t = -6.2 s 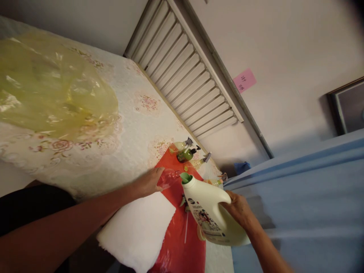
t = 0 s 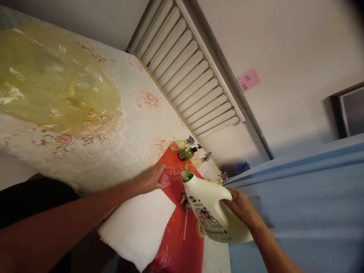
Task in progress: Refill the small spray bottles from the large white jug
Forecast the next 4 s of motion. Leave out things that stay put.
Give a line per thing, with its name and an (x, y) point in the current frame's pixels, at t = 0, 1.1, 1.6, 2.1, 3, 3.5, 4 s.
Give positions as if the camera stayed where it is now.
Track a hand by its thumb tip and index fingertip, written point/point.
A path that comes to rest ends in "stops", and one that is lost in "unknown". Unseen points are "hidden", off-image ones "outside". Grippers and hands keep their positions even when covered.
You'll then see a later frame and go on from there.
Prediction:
large white jug: (215, 212) (215, 212) (215, 212) (215, 212) (215, 212) (213, 212) (208, 208)

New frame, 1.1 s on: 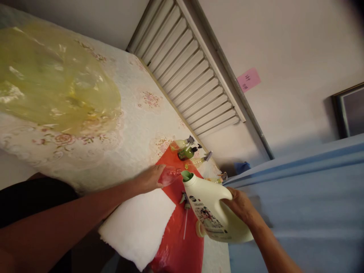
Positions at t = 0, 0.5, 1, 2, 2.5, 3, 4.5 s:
large white jug: (215, 212) (215, 212) (215, 212) (215, 212) (213, 212) (208, 208) (189, 165)
right hand: (222, 198)/(222, 201) (223, 197)/(222, 200) (222, 197)/(222, 201) (223, 197)/(222, 201) (221, 198)/(220, 201) (219, 201)/(218, 200) (195, 174)/(196, 170)

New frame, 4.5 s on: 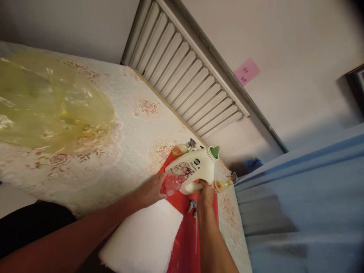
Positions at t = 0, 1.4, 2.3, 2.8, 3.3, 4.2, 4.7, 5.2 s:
gray and green spray head with tube: (193, 207) (232, 194) (190, 177) (187, 179) (187, 180) (186, 178) (185, 178) (187, 175)
right hand: (200, 179)/(201, 175) (220, 192)/(225, 185) (186, 182)/(187, 174) (182, 183)/(181, 177) (182, 184)/(182, 178) (180, 180)/(182, 176) stops

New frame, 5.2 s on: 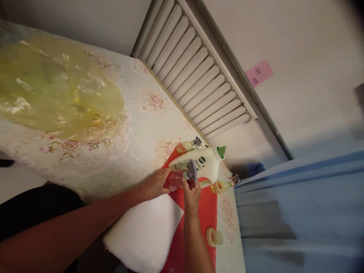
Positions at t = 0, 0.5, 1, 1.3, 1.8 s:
right hand: (183, 177)/(186, 172) (183, 177)/(185, 173) (183, 177)/(185, 173) (181, 176)/(186, 175) (171, 184)/(179, 175)

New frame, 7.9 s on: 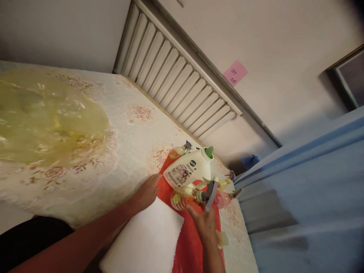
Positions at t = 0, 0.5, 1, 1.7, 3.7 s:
yellow ribbed spray bottle: (182, 199) (169, 189) stops
gray and yellow spray head with tube: (209, 196) (184, 183) (182, 182) (198, 179) (195, 220)
left hand: (156, 188)/(164, 176) (168, 201)/(170, 177) (170, 197)/(172, 181) (167, 201)/(171, 179) (168, 197)/(170, 177)
right hand: (187, 203)/(194, 193) (169, 195)/(172, 184) (172, 188)/(179, 181) (189, 184)/(193, 177) (203, 218)/(206, 213)

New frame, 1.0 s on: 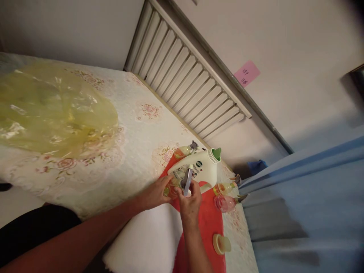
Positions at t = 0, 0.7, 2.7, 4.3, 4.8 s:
gray and yellow spray head with tube: (187, 182) (205, 180) (198, 222) stops
right hand: (177, 187)/(184, 181) (196, 184)/(199, 178) (207, 220)/(209, 216) (202, 181)/(202, 184) (202, 170)/(204, 173)

